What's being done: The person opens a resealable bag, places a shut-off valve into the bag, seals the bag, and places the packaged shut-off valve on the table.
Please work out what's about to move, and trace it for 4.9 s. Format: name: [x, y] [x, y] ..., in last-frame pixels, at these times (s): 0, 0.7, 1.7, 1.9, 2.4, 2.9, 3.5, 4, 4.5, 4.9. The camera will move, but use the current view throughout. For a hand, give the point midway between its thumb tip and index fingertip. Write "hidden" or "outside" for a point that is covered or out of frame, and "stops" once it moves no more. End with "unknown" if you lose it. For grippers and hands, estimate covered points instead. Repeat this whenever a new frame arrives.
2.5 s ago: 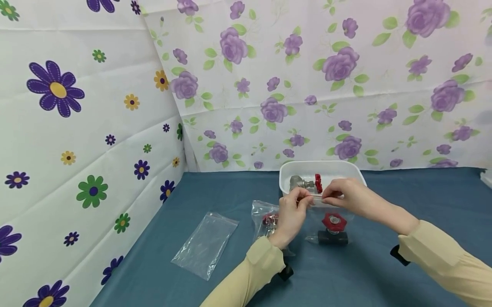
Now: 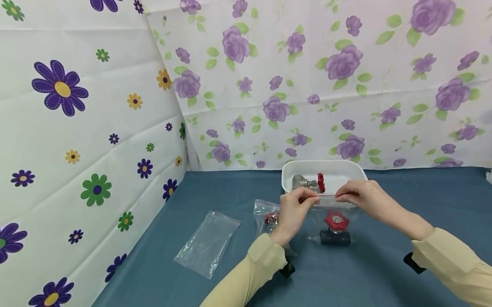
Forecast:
left hand: [314, 196] [313, 196] [313, 196] [313, 196] [314, 196] [314, 196] [311, 196] [313, 196] [308, 191] [297, 191]
right hand: [332, 199] [339, 200] [334, 199] [339, 199] [341, 197] [345, 195] [342, 199] [339, 202] [339, 197] [344, 196]

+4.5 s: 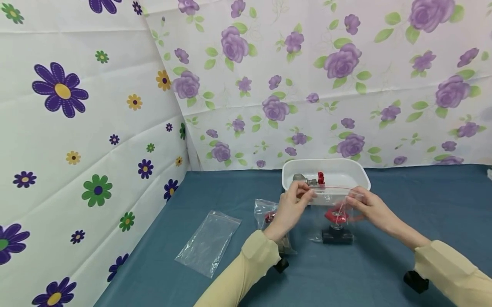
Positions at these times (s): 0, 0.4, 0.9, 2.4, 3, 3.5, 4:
clear zip bag containing black valve with red handwheel: [335, 220] [343, 221] [361, 222] [397, 228] [399, 229] [400, 231] [398, 234]
clear resealable plastic bag: [209, 243] [209, 243] [209, 243] [216, 243] [218, 243] [220, 242] [222, 236]
left hand: [307, 189] [297, 190] [276, 195] [222, 213] [222, 213] [223, 210] [223, 201]
right hand: [339, 196] [344, 194] [362, 192] [393, 199] [394, 200] [395, 204] [392, 213]

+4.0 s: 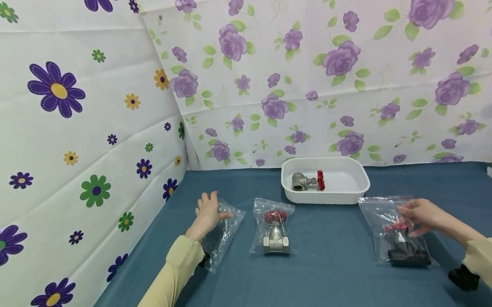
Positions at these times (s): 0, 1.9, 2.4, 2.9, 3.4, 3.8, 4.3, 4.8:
clear resealable plastic bag: [221, 235] [246, 205] [259, 200] [280, 200] [302, 205] [314, 210] [324, 214] [328, 215]
left hand: [222, 200] [254, 169] [266, 165] [284, 167] [307, 170] [319, 177] [329, 185] [332, 185]
right hand: [391, 212] [393, 182] [377, 175] [360, 173] [348, 170] [340, 170] [333, 182] [336, 182]

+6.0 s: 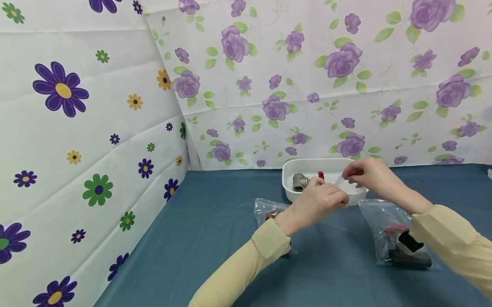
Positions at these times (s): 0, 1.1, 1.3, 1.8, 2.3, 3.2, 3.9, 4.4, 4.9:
clear resealable plastic bag: [338, 213] [341, 211] [341, 212] [339, 216] [337, 216] [332, 218] [326, 217] stops
left hand: [340, 204] [326, 196] [329, 202] [328, 205] [323, 206] [316, 206] [310, 208] [307, 207] [306, 206]
right hand: [340, 178] [334, 182] [331, 185] [327, 188] [327, 174] [317, 179] [315, 184] [310, 180] [309, 180]

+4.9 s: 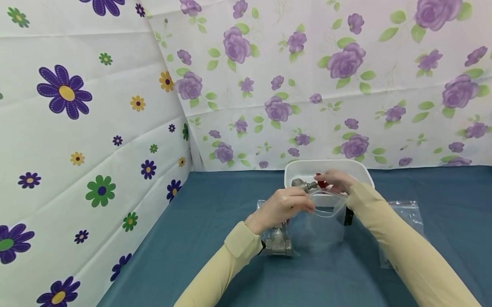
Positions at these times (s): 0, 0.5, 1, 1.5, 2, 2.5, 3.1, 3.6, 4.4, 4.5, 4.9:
silver shut-off valve with red handwheel: [309, 185] [307, 178] [316, 168] [326, 157] [331, 156] [327, 173] [330, 189] [330, 197] [329, 202] [329, 205] [326, 213]
right hand: [311, 181] [309, 173] [320, 158] [334, 145] [343, 140] [340, 154] [344, 171] [339, 184] [333, 191] [332, 194] [330, 205]

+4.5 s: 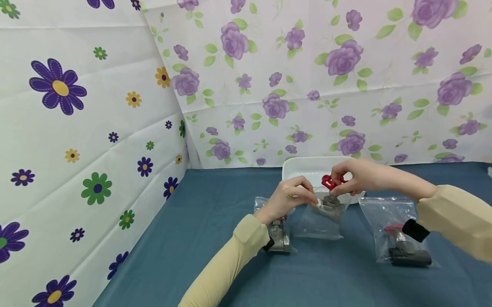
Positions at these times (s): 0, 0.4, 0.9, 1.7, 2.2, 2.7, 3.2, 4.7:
clear resealable plastic bag: [321, 218] [322, 220] [321, 228] [323, 229] [324, 231] [324, 232] [323, 232] [327, 222]
silver shut-off valve with red handwheel: [331, 200] [330, 209] [326, 221] [331, 223] [333, 226] [331, 227] [331, 230] [328, 228]
left hand: [310, 201] [312, 203] [315, 212] [320, 220] [321, 221] [316, 220] [315, 224] [312, 211]
right hand: [330, 190] [328, 201] [327, 214] [337, 202] [331, 202] [326, 207] [330, 209] [342, 198]

